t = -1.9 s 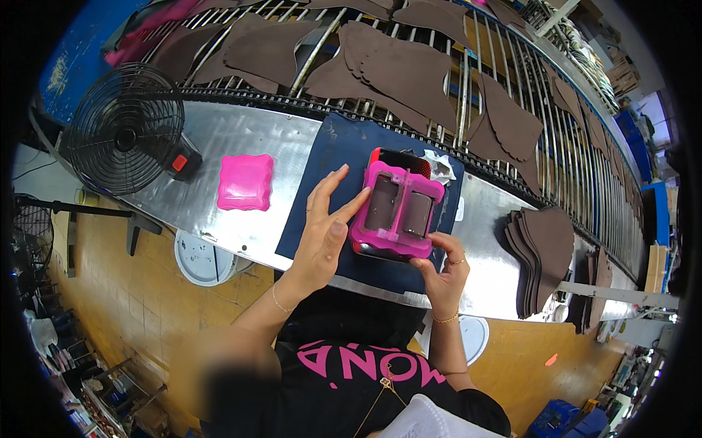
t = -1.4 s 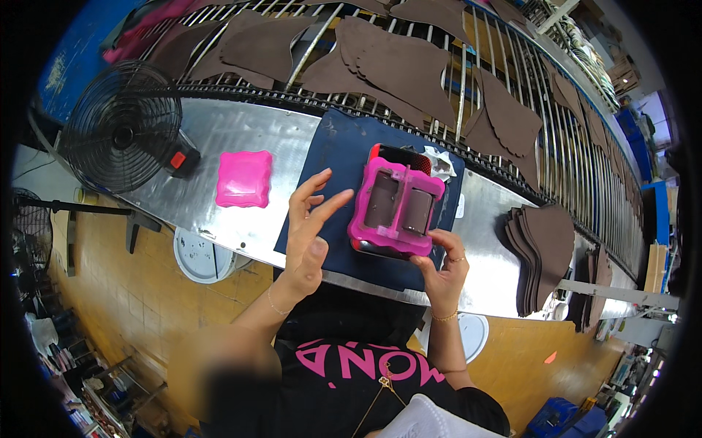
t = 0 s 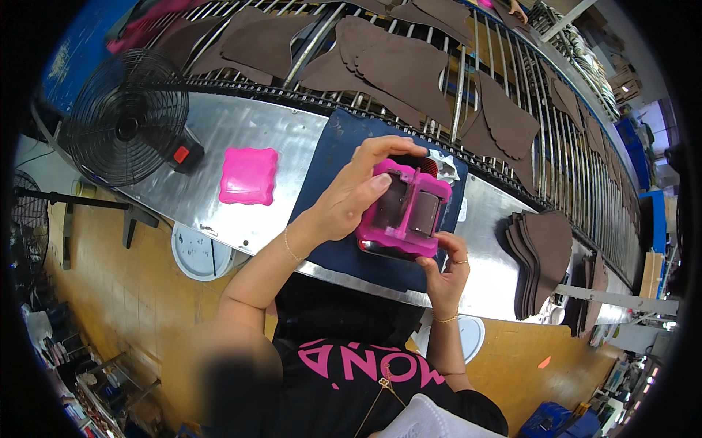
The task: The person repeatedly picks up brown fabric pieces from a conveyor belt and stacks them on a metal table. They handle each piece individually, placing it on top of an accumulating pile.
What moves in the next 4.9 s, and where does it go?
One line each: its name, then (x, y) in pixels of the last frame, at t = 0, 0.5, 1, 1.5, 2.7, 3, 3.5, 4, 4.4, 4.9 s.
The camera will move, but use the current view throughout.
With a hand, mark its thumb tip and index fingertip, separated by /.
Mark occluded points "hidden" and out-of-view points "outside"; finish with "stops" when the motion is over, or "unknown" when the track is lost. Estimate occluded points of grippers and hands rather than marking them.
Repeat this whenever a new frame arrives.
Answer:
brown fabric piece: (548, 246) (548, 246) (548, 246) (543, 243) (481, 97) (433, 79) (436, 197) (572, 231) (577, 201) (534, 146)
left hand: (385, 180)/(408, 144) (371, 165)/(388, 130) (324, 169)/(331, 120) (352, 184)/(353, 134) (281, 67)/(285, 66) (205, 75)/(208, 66) (324, 160)/(322, 160) (457, 218)/(456, 209) (608, 136)/(605, 126) (576, 147)/(602, 158)
right hand: (415, 254)/(435, 237) (411, 256)/(432, 237) (540, 267)/(549, 268) (535, 284)/(545, 296) (488, 220)/(494, 213) (431, 204)/(438, 189) (470, 241)/(473, 235) (544, 293)/(546, 289) (591, 243)/(622, 250) (506, 146)/(504, 141)

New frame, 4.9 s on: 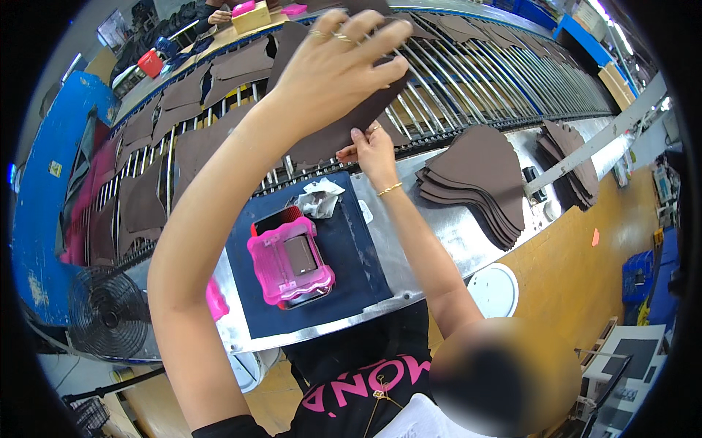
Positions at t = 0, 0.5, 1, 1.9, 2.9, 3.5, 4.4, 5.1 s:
brown fabric piece: (346, 120) (369, 103) (329, 119) stops
brown fabric piece: (483, 162) (483, 162) (483, 162) (486, 165) (318, 117) (207, 177) (446, 132) (422, 82)
left hand: (372, 81)/(400, 61) (215, 164)/(203, 127) (195, 211)/(171, 183) (214, 230)/(195, 205) (219, 231)/(204, 198) (142, 288)/(140, 281) (325, 217)/(320, 200) (207, 277)/(197, 261)
right hand: (355, 130)/(353, 127) (374, 131)/(379, 126) (366, 126)/(360, 136) (512, 203)/(529, 199) (439, 171)/(429, 158) (298, 237)/(293, 226) (501, 191)/(496, 178) (428, 100)/(432, 94)

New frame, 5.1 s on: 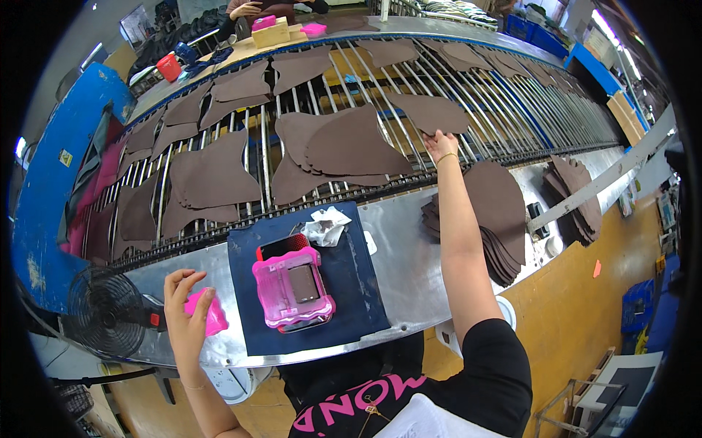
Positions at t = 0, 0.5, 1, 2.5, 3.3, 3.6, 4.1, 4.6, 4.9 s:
brown fabric piece: (433, 113) (395, 115) stops
brown fabric piece: (496, 197) (496, 197) (490, 198) (347, 292) (464, 113) (445, 121) (434, 129) stops
left hand: (211, 294)/(202, 278) (236, 270)/(229, 254) (224, 284)/(216, 269) (225, 288)/(225, 289) (266, 256)/(254, 222) (196, 292)/(184, 270) (193, 289)/(183, 270) (210, 277)/(204, 258) (207, 292)/(200, 273)
right hand: (438, 132)/(442, 125) (515, 229)/(527, 227) (522, 234)/(529, 229) (384, 269)/(373, 263) (512, 148)/(508, 139) (489, 137)/(489, 132) (482, 141)/(487, 130) (508, 227)/(524, 223) (509, 224)/(527, 223)

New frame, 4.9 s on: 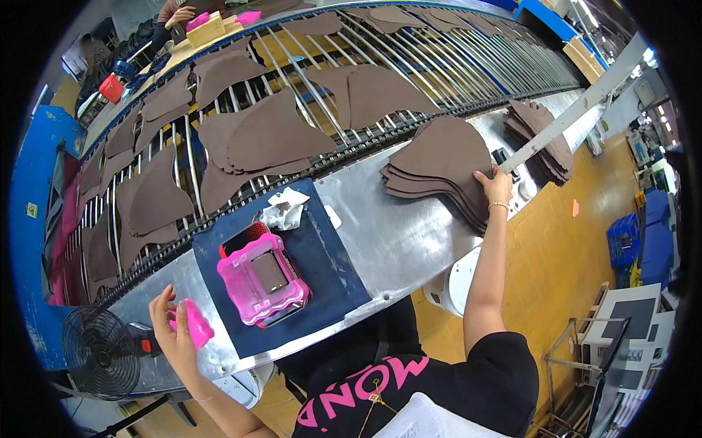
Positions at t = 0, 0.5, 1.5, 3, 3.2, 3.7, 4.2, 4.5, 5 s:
brown fabric piece: (448, 151) (459, 155) (168, 209) (347, 107) (327, 79) (340, 74) (335, 90) stops
brown fabric piece: hidden hidden (399, 179) (399, 179) (399, 179) (399, 179) (399, 179) (399, 179) (438, 147)
left hand: (181, 304)/(171, 287) (190, 300)/(179, 281) (118, 323)/(121, 320) outside outside (122, 264)/(94, 243) (154, 270)/(140, 254) (167, 267)/(172, 282) (171, 276)/(174, 282)
right hand: (477, 175)/(496, 171) (492, 187)/(499, 173) (255, 264)/(244, 249) (454, 122)/(458, 126) (413, 104)/(415, 103) (368, 95)/(374, 91) (465, 129)/(465, 132) (478, 190)/(494, 187) (488, 179)/(494, 172)

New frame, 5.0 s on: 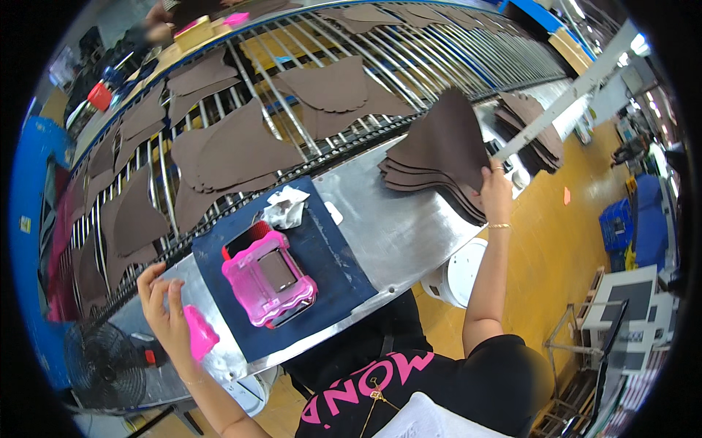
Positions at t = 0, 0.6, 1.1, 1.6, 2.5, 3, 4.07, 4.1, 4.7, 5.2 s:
brown fabric piece: (444, 137) (187, 186) (189, 214) (358, 194) (358, 166) (329, 90) (324, 102) stops
brown fabric piece: hidden (444, 147) (444, 147) (444, 147) (444, 147) (444, 147) (447, 149) (446, 150) (445, 146) (426, 101)
left hand: (175, 281)/(177, 286) (128, 308)/(129, 301) (145, 329)/(145, 324) (254, 273)/(248, 268) (377, 82)/(382, 58) (220, 201)/(203, 157) (179, 291)/(153, 271) (180, 292)/(153, 272) (193, 299)/(177, 282) (213, 280)/(190, 256)
right hand: (483, 169)/(489, 163) (289, 230)/(286, 207) (294, 255)/(283, 248) (428, 210)/(425, 204) (392, 152)/(400, 152) (346, 118)/(350, 112) (471, 187)/(489, 177) (471, 187)/(490, 176) (477, 179)/(492, 168) (470, 164)/(465, 142)

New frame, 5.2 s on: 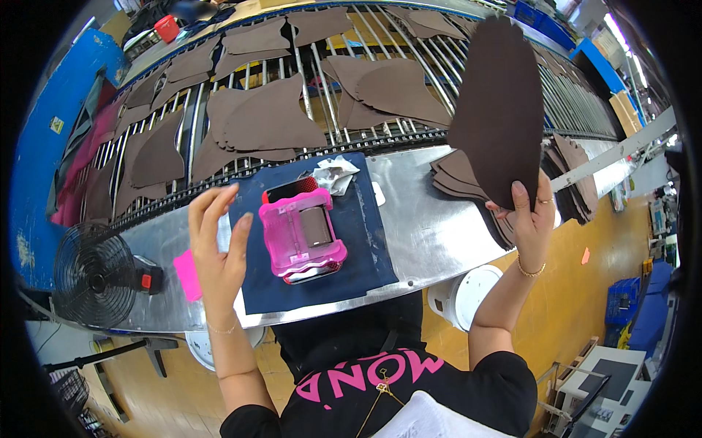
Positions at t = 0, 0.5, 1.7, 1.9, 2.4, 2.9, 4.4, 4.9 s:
brown fabric piece: (499, 109) (239, 138) (432, 224) (468, 157) (497, 73) (461, 83) hidden (431, 85)
brown fabric piece: (466, 170) (466, 170) (466, 170) (466, 170) (466, 170) (466, 170) (309, 98) (227, 134)
left hand: (248, 217)/(233, 185) (178, 217)/(188, 205) (289, 226)/(288, 216) (346, 221)/(338, 212) (269, 215)/(263, 175) (223, 245)/(212, 214) (200, 209)/(207, 196) (128, 252)/(129, 247)
right hand: (519, 180)/(519, 160) (396, 178)/(400, 145) (469, 220)/(466, 214) (513, 213)/(513, 200) (497, 123)/(504, 112) (478, 94)/(477, 101) (410, 170)/(406, 149) (310, 214)/(311, 202)

